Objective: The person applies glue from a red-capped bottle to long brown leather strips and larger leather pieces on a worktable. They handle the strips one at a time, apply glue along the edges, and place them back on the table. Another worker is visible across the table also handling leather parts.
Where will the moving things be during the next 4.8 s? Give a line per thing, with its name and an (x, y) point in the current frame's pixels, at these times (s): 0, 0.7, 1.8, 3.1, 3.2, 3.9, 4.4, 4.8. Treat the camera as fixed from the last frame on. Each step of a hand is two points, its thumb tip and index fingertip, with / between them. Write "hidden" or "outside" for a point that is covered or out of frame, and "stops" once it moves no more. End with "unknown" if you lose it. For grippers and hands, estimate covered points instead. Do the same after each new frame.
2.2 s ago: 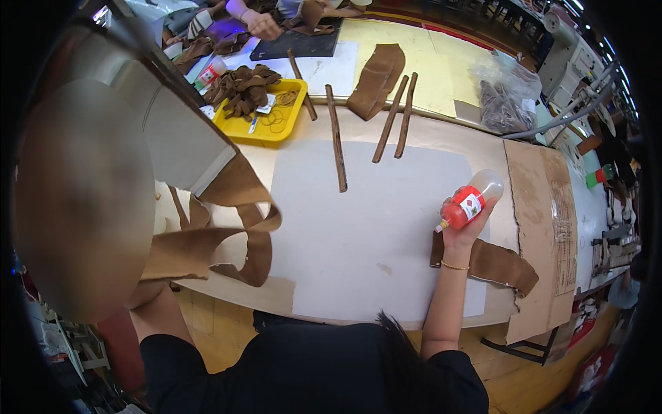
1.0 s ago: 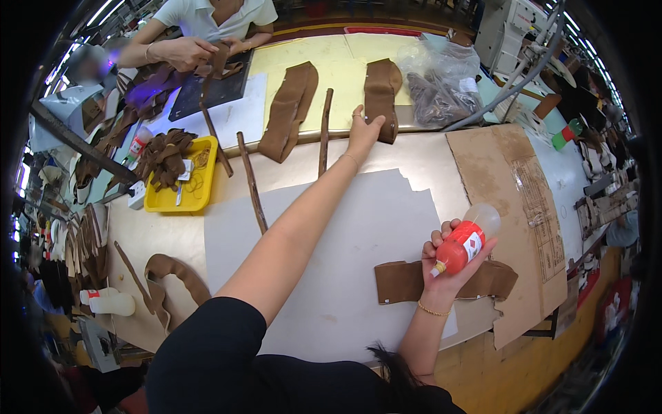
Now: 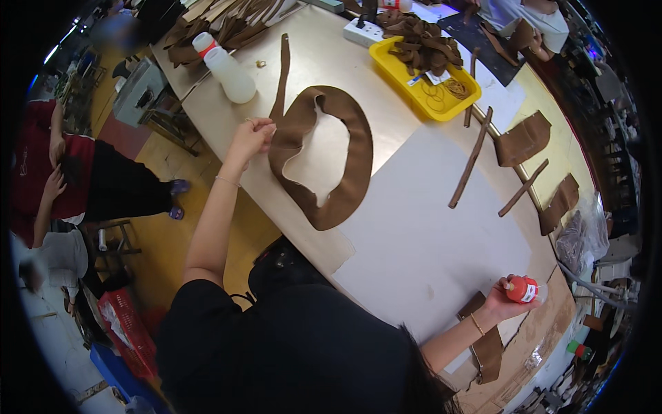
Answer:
red-capped glue bottle: (524, 290) (508, 234) (438, 216) (529, 120) (528, 119) (556, 169) (563, 216) (544, 189)
wide brown leather piece with white tag: (321, 155) (365, 156) (402, 170) (394, 211) (394, 211) (389, 197) (408, 201) (409, 200)
left hand: (272, 124)/(272, 121) (345, 133)/(350, 125) (366, 118)/(393, 128) (387, 262)/(412, 219) (386, 264)/(410, 221) (372, 218)/(385, 183) (394, 237)/(412, 191) (397, 238)/(415, 189)
right hand: (539, 304)/(530, 277) (536, 243)/(501, 213) (479, 200)/(413, 196) (552, 135)/(537, 92) (549, 131)/(534, 89) (590, 195)/(554, 142) (588, 245)/(568, 195) (548, 206)/(543, 161)

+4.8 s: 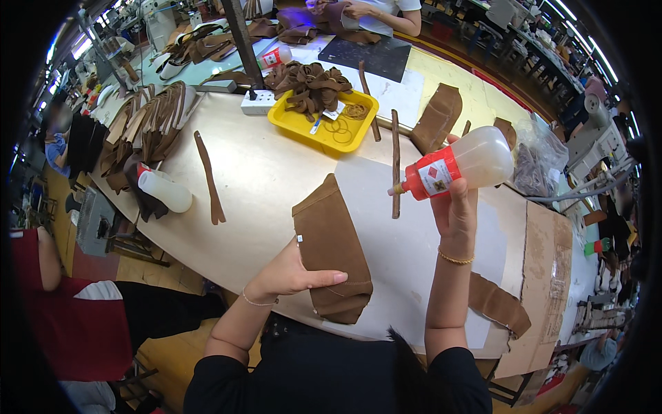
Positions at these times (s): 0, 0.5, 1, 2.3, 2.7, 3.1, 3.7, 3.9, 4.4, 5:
red-capped glue bottle: (457, 166) (458, 176) (450, 172) (448, 176) (452, 179) (453, 182) (452, 183) stops
left hand: (346, 278)/(346, 231) (353, 288)/(356, 239) (352, 282)/(352, 230) (355, 281)/(356, 230) (356, 281)/(357, 231) stops
right hand: (463, 180)/(448, 140) (493, 179)/(440, 156) (489, 171)/(434, 155) (484, 175)/(435, 162) (487, 179)/(440, 166) (485, 181)/(442, 169) stops

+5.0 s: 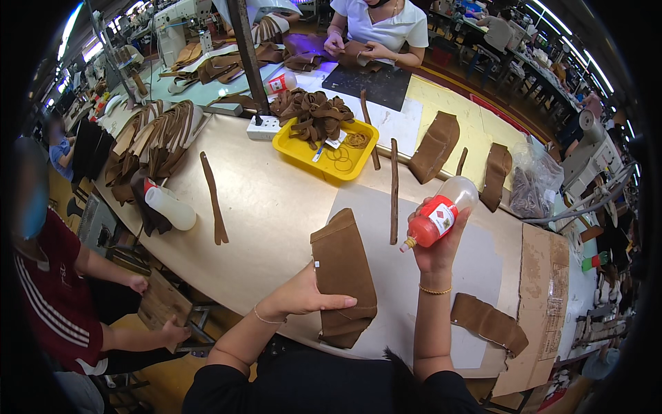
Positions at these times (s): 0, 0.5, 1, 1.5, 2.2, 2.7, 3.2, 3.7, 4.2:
red-capped glue bottle: (442, 212) (441, 212) (441, 212) (440, 213) (444, 207) (435, 183) (415, 178) (421, 180) (412, 195)
right hand: (473, 209)/(433, 200) (472, 209)/(432, 200) (471, 209)/(433, 201) (469, 209)/(433, 201) (475, 206)/(434, 193) (455, 197)/(431, 157) (418, 201)/(407, 158) (426, 195)/(409, 162) (418, 209)/(402, 171)

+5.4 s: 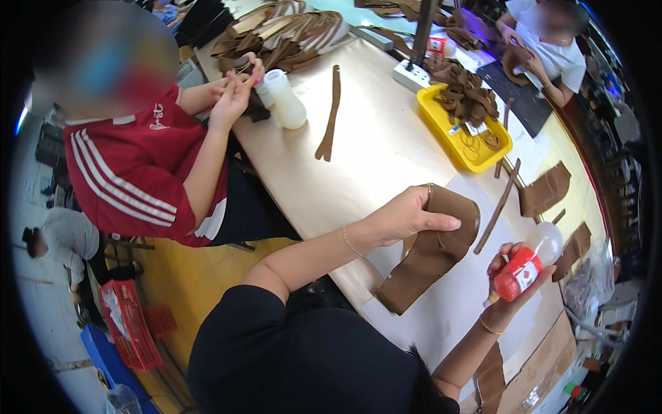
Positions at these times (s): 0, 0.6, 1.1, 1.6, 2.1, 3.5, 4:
red-capped glue bottle: (528, 264) (479, 259) (541, 238) (554, 213) (539, 228) (542, 228) (530, 246)
wide brown leather piece with white tag: (439, 243) (429, 217) (437, 234) (448, 252) (447, 244) stops
left hand: (457, 225)/(464, 209) (435, 232)/(442, 193) (434, 269)/(452, 223) (442, 295)/(464, 241) (447, 286)/(463, 233) (448, 285)/(466, 229) (452, 265)/(462, 218)
right hand: (553, 269)/(513, 246) (507, 250)/(464, 250) (567, 250)/(534, 213) (565, 234)/(543, 183) (556, 246)/(531, 196) (544, 246)/(532, 200) (540, 264)/(528, 210)

